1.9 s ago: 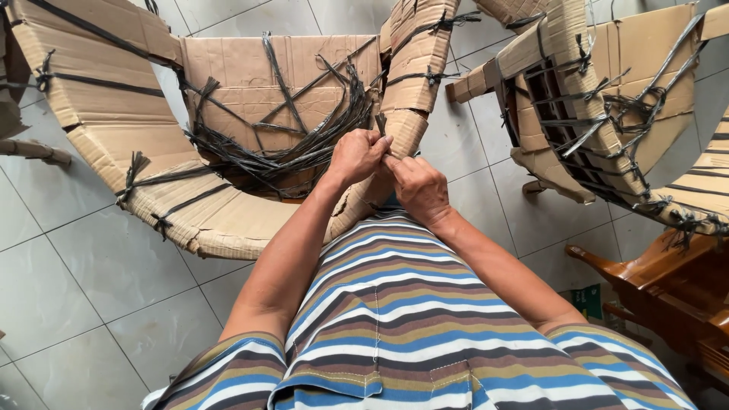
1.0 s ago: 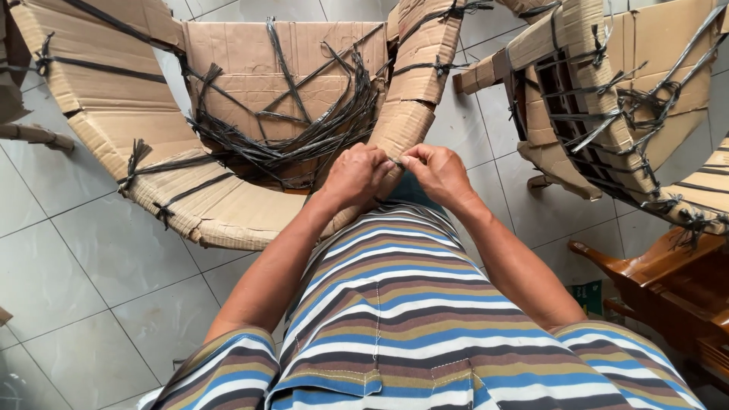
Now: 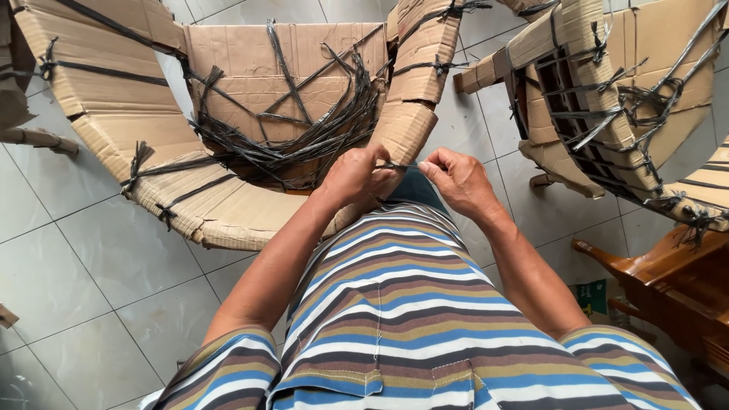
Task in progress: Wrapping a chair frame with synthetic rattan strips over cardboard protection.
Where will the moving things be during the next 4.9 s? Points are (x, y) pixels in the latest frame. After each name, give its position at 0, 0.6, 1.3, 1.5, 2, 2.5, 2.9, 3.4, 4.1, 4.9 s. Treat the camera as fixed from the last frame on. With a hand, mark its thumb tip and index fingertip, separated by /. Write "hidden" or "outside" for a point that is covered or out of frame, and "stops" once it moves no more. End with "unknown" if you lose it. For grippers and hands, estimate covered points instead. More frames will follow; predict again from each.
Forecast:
black synthetic rattan strip: (396, 166) (401, 166) (402, 141) (401, 142) (392, 142) (399, 150) (396, 155) (394, 157) stops
left hand: (390, 173)/(384, 157) (371, 164)/(369, 173) (405, 158)/(407, 156) (407, 157)/(409, 152) (395, 142)/(393, 140) (394, 161)/(390, 138) (391, 159)/(387, 140) (391, 158)/(387, 150) (390, 164)/(383, 168) (392, 165)/(391, 156)
right hand: (422, 166)/(423, 171) (446, 170)/(442, 179) (421, 122)/(409, 119) (408, 143)/(397, 133) (397, 153)/(396, 150) (404, 146)/(408, 143) (399, 157)/(397, 153) (399, 156)/(395, 162) stops

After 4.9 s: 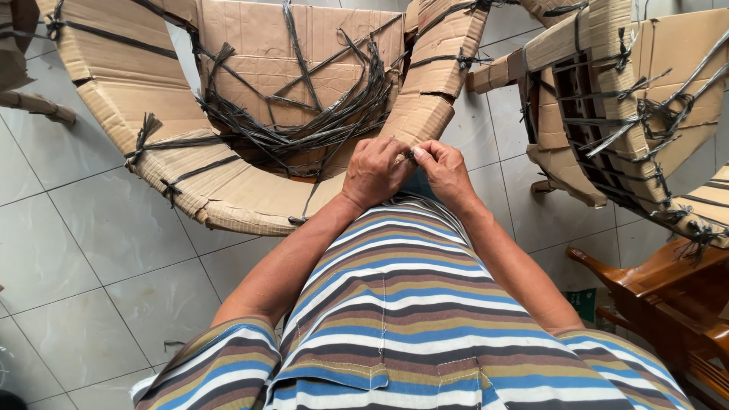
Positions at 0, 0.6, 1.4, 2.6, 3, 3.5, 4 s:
left hand: (407, 158)/(407, 149) (403, 153)/(404, 150) (412, 157)/(405, 157) (392, 157)/(387, 157) (390, 159)/(385, 159) (386, 165)/(383, 164) (258, 188)/(239, 176)
right hand: (416, 149)/(412, 156) (410, 149)/(408, 158) (413, 150)/(410, 158) (429, 155)/(428, 148) (433, 154)/(435, 145) (443, 156)/(447, 148) (475, 226)/(479, 223)

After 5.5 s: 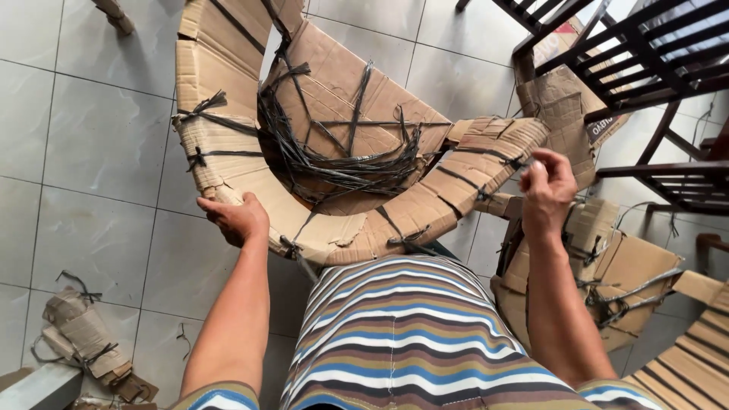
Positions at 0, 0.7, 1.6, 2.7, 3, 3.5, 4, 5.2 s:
black synthetic rattan strip: hidden (409, 131) (408, 129) (369, 135) (361, 167) (334, 217) (330, 225) (413, 300)
left hand: (248, 198)/(198, 198) (249, 197)/(213, 203) (254, 195)/(221, 203) (250, 195)/(217, 199) (249, 197)/(211, 199) (342, 235)/(352, 229) (326, 241)/(342, 243) (315, 219)/(331, 229)
right hand: (533, 164)/(531, 152) (409, 148)/(409, 127) (405, 144)/(405, 129) (378, 180)/(374, 135) (369, 221)/(366, 170) (347, 277)/(336, 238) (333, 271)/(337, 226) (454, 291)/(466, 265)

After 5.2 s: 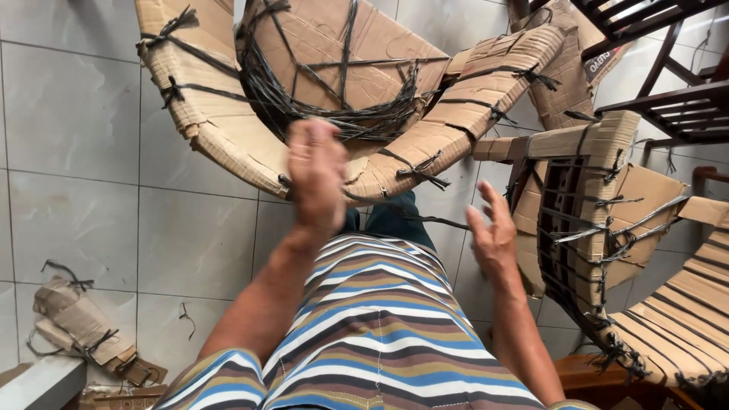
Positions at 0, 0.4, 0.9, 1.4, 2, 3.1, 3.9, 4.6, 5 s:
black synthetic rattan strip: (427, 219) (388, 184) (442, 197) (458, 227) (402, 145) (388, 109) (446, 120) (451, 129) (456, 135)
left hand: (311, 121)/(331, 134) (348, 126)/(357, 139) (381, 145)/(378, 153) (399, 142)/(397, 149) (401, 137)/(399, 150) (395, 109)/(403, 115) (445, 124)/(443, 142) (466, 136)/(454, 162) (455, 129)/(440, 152)
right hand: (468, 213)/(479, 185) (422, 218)/(406, 213) (490, 248)/(479, 243) (498, 255)/(495, 252) (447, 197)/(448, 196) (447, 187)/(446, 197) (466, 154)/(461, 166) (482, 106)/(474, 98) (469, 131)/(470, 135)

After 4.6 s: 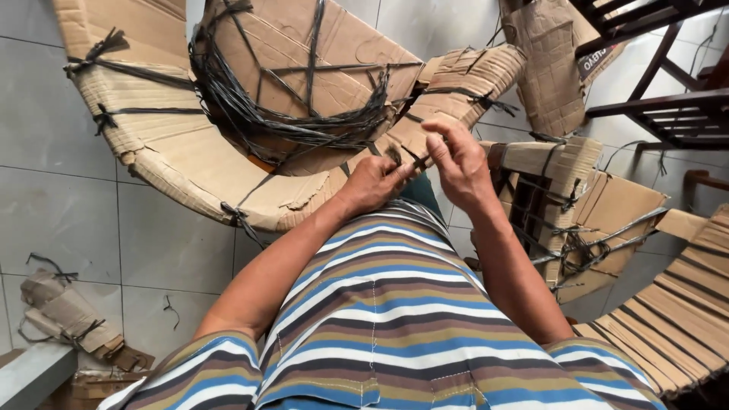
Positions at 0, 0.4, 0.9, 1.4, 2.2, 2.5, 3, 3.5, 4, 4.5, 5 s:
black synthetic rattan strip: (399, 157) (407, 160) (407, 148) (402, 138) (407, 160) (410, 168) (420, 178) (434, 167) (418, 146) (407, 143) (408, 147)
left hand: (413, 166)/(403, 190) (407, 153)/(394, 175) (416, 142)/(405, 164) (413, 130)/(404, 158) (401, 165)/(398, 168) (395, 163)/(392, 171) (392, 151)/(389, 166) (426, 175)/(429, 167) (424, 162)/(424, 161) (410, 144)/(409, 143) (408, 145)/(408, 145)
right hand: (425, 141)/(419, 129) (420, 158)/(421, 162) (420, 158)/(417, 140) (400, 173)/(399, 160) (411, 163)/(407, 161) (429, 173)/(424, 178) (447, 194)/(437, 203) (442, 167)/(438, 175) (428, 152)/(430, 127) (412, 160)/(411, 158) (417, 165)/(417, 167)

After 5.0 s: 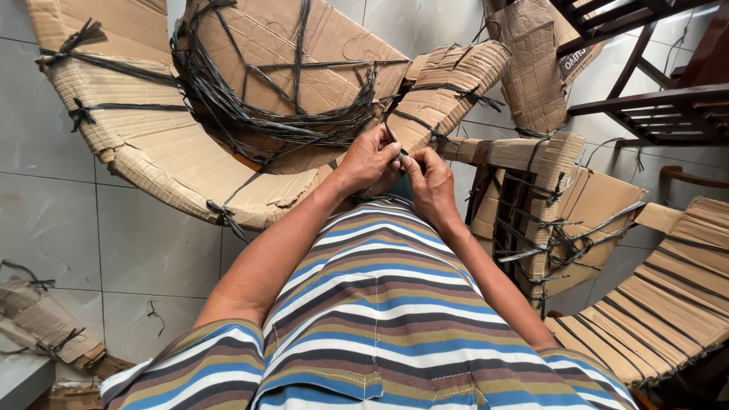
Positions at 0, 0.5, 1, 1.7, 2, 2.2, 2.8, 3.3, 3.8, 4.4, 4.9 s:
black synthetic rattan strip: (396, 142) (396, 147) (397, 150) (398, 158) (397, 158) (395, 158) (393, 163) (394, 163) (392, 165) (401, 164) (401, 164)
left hand: (396, 140)/(397, 140) (397, 135)/(396, 138) (395, 160)/(397, 135) (394, 157)/(393, 157) (394, 165)/(391, 161) (394, 160)/(386, 166) (383, 164)/(380, 163) (374, 165)/(371, 165) (374, 166)/(370, 166) (224, 161)/(218, 153) (169, 162)/(105, 161)
right hand: (406, 159)/(406, 161) (401, 157)/(403, 152) (403, 156)/(398, 151) (403, 158)/(399, 161) (401, 158)/(398, 161) (399, 157)/(397, 160) (408, 163)/(407, 174) (416, 166)/(414, 179) (418, 166)/(416, 173) (439, 212)/(443, 214) (436, 207)/(438, 207)

